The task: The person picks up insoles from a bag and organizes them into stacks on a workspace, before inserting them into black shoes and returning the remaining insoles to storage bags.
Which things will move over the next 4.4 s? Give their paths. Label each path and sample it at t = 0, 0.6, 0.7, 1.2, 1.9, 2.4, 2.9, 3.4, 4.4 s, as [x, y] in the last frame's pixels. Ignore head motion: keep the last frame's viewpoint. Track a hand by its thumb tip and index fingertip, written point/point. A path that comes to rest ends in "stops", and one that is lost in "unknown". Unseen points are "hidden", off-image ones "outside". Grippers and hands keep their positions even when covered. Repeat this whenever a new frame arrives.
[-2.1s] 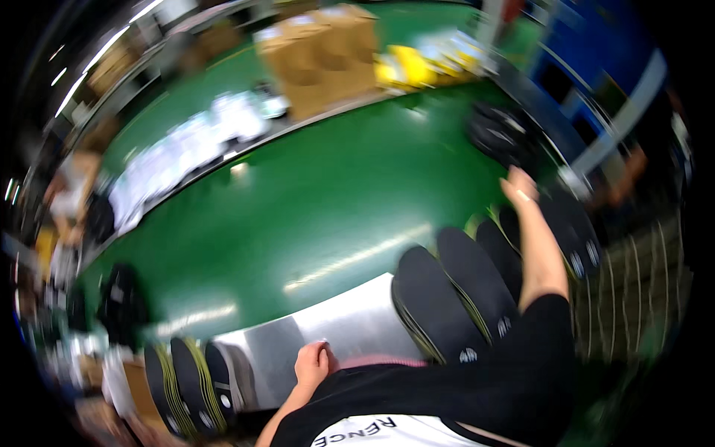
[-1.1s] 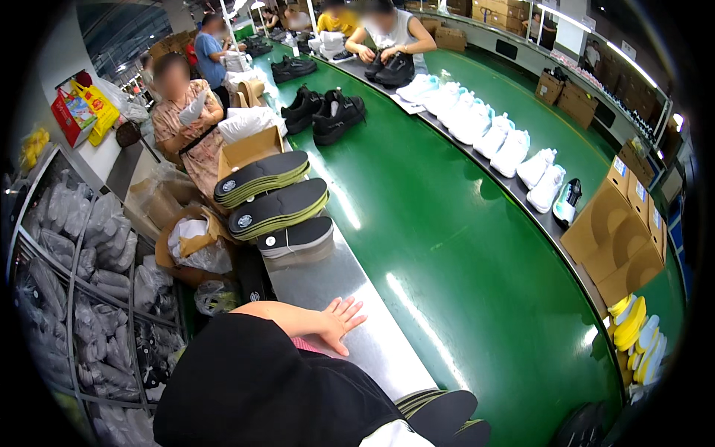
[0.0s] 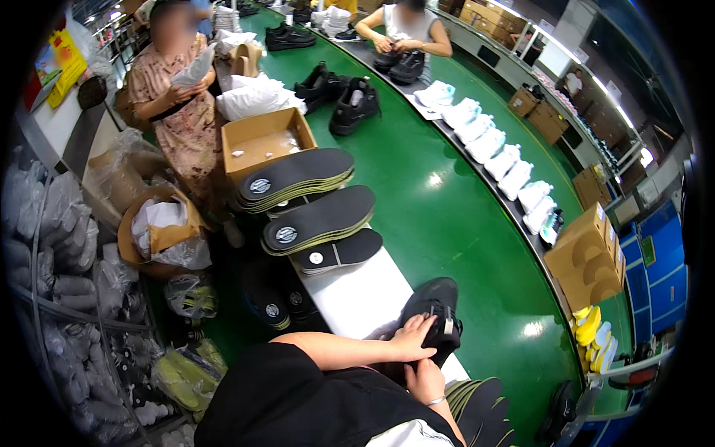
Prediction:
black sneaker: [428, 324] [428, 326] [426, 328] [428, 323] [423, 334] [424, 335] [419, 332] [421, 333] [402, 317]
left hand: [433, 352]/[432, 315] [452, 349]/[462, 316] [444, 356]/[463, 316] [426, 338]/[442, 329] [451, 315]/[449, 311] [453, 316]/[450, 312] [441, 328]/[444, 307] [362, 328]/[371, 309] [368, 307]/[374, 296]
right hand: [411, 367]/[420, 365] [467, 350]/[457, 359] [489, 345]/[475, 353] [452, 333]/[471, 307] [454, 320]/[447, 319] [456, 321]/[448, 319] [448, 331]/[451, 323] [397, 382]/[403, 374] [377, 372]/[376, 365]

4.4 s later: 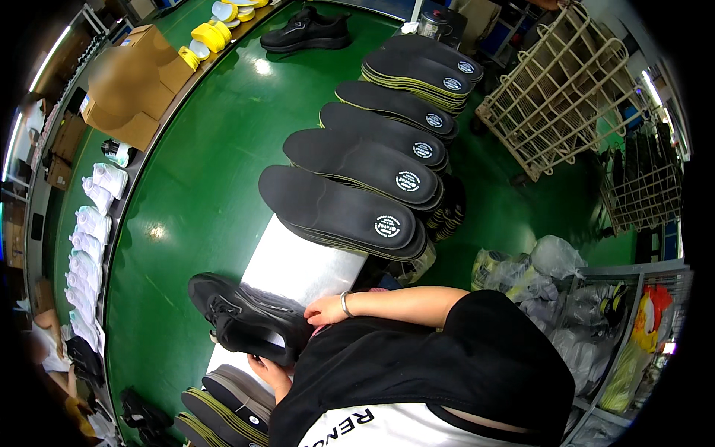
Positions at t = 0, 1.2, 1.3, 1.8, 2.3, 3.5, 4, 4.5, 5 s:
black sneaker: [248, 318] [254, 294] [254, 294] [254, 294] [254, 294] [254, 294] [254, 294] [239, 302] [241, 302]
black insole with yellow-green underside: [199, 432] [212, 443] [213, 443] [160, 409] [215, 340] [224, 335] [191, 309] [264, 334] [279, 299]
left hand: [259, 353]/[249, 348] outside outside [214, 438]/[196, 446] [181, 377]/[170, 358] [188, 359]/[181, 341] [165, 353]/[163, 331] [231, 324]/[215, 311] [213, 319]/[213, 315]
right hand: [309, 324]/[306, 319] [315, 270]/[315, 269] [313, 264]/[312, 261] [212, 298]/[207, 289] [198, 365]/[182, 356] [194, 345]/[173, 329] [227, 346]/[198, 317] [298, 329]/[303, 318] [257, 328]/[258, 320]

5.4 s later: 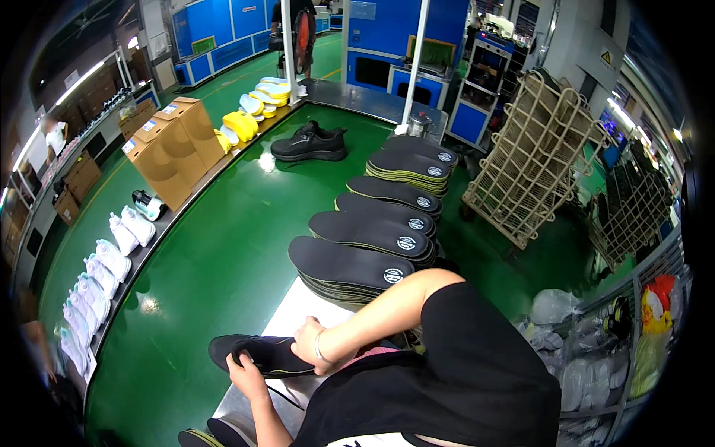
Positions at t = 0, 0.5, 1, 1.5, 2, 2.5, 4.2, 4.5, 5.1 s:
black sneaker: [264, 354] [262, 352] [263, 350] [263, 356] [263, 356] [268, 347] [257, 374] [249, 384] [248, 387]
black sneaker: [309, 144] [309, 144] [309, 144] [309, 144] [309, 144] [309, 144] [309, 144] [309, 144] [298, 157]
black insole with yellow-green underside: [281, 358] [270, 355] [312, 351] [294, 347] [293, 348] hidden [269, 384] [261, 395] [259, 398]
left hand: [240, 353]/[237, 350] [242, 350]/[239, 347] [247, 343]/[243, 340] [250, 347]/[245, 346] [249, 347]/[245, 346] [259, 342]/[253, 340] [229, 382]/[224, 374] [224, 398]/[210, 391] [265, 411]/[237, 416]
right hand: [323, 368]/[309, 348] [285, 366]/[286, 362] [305, 363]/[301, 358] [316, 350]/[314, 349] [332, 350]/[334, 346] [283, 352]/[269, 355] [280, 336]/[268, 332] [300, 199]/[298, 193] [334, 156]/[327, 150]

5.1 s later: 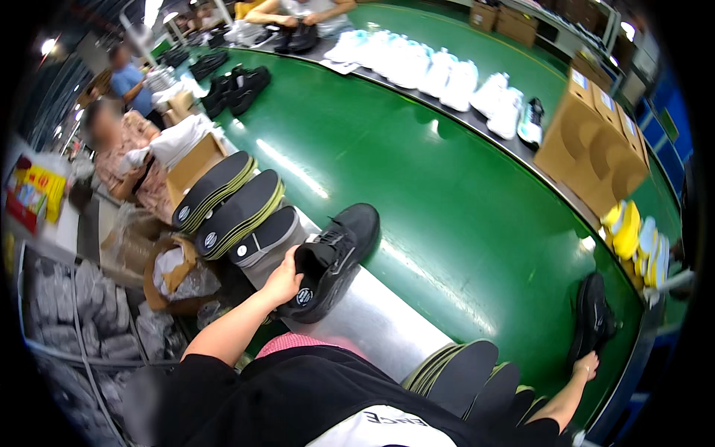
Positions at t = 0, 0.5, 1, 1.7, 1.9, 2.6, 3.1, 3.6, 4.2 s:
black sneaker: [332, 261] [306, 261] [307, 250] stops
black sneaker: [592, 318] [574, 312] [375, 297] [363, 307] [365, 307] [367, 309] [369, 311] [366, 305] [347, 305]
black insole with yellow-green underside: [315, 276] [290, 272] stops
black insole with yellow-green underside: [238, 211] [238, 211] [238, 211] [238, 211] [238, 211] [238, 211] [238, 211] [245, 211] [272, 197]
left hand: [302, 276]/[296, 245] [279, 261]/[280, 237] [371, 328]/[371, 279] [376, 290]/[386, 274] [383, 283]/[390, 268] [385, 286]/[394, 269] [325, 277]/[330, 243] [226, 244]/[216, 220] [259, 243]/[265, 216]
right hand: [584, 362]/[592, 352] [578, 316]/[580, 318] [358, 345]/[373, 344] [389, 303]/[397, 294] [395, 291]/[395, 290] [399, 292]/[401, 288] [408, 302]/[410, 294] [407, 304]/[412, 295] [387, 318]/[405, 302]

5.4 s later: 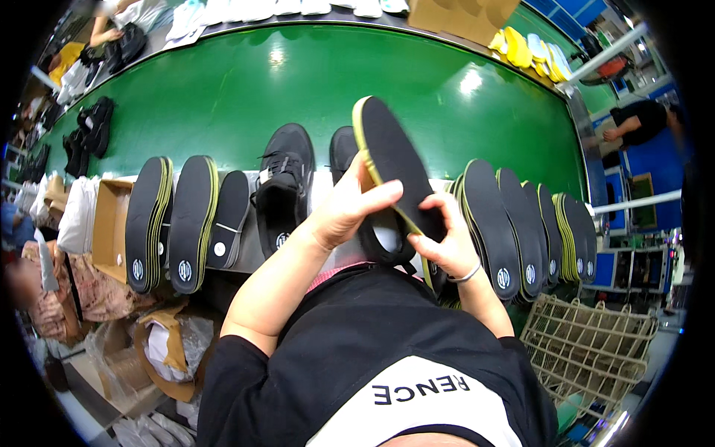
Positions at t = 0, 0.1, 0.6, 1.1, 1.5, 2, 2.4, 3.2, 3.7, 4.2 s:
black sneaker: [363, 196] [363, 196] [372, 201] [383, 201] [385, 202] [382, 200] [370, 196] [362, 190] [360, 191] [363, 203]
black insole with yellow-green underside: [400, 173] [385, 183] [474, 219] [404, 245] [408, 227] [412, 221] [397, 208] hidden hidden hidden
left hand: [395, 188]/[398, 150] [401, 196]/[401, 150] [399, 206]/[390, 158] [385, 181]/[383, 173] [379, 176]/[377, 172] [382, 177]/[379, 168] [387, 176]/[382, 170] [408, 160]/[399, 156] [404, 158]/[395, 153] [403, 163]/[395, 158]
right hand: [412, 240]/[423, 210] [408, 241]/[411, 221] [481, 231]/[467, 235] [400, 243]/[404, 239] [394, 228]/[399, 222] [441, 260]/[448, 241] [412, 225]/[416, 223] [433, 200]/[423, 195] [435, 194]/[431, 187] [449, 225]/[441, 208]

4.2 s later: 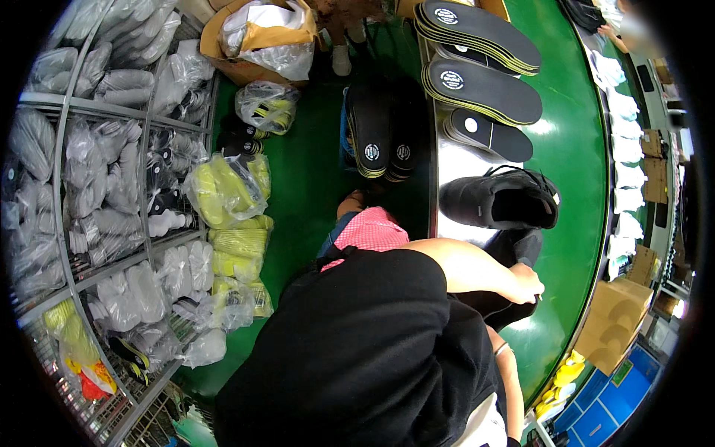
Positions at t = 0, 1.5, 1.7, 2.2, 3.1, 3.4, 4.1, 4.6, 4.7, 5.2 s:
black sneaker: [499, 200] [499, 200] [499, 200] [499, 200] [499, 200] [509, 209] [572, 180] [588, 179] stops
black sneaker: [505, 274] [509, 273] [499, 280] [501, 281] [506, 265] [514, 276] [581, 233] [595, 232] stops
left hand: [532, 305]/[532, 296] [524, 305]/[525, 296] [525, 295]/[524, 285] [524, 286]/[519, 284] [511, 217]/[496, 202] [499, 250]/[512, 231] [581, 205]/[573, 189] [595, 206]/[598, 200] [595, 227]/[598, 223] unknown
right hand: [464, 342]/[472, 331] [484, 299]/[486, 288] [455, 325]/[471, 304] [445, 325]/[466, 305] [442, 275]/[445, 269] [450, 265]/[452, 262] [475, 315]/[485, 314] [452, 275]/[456, 275] [452, 275]/[456, 275] outside

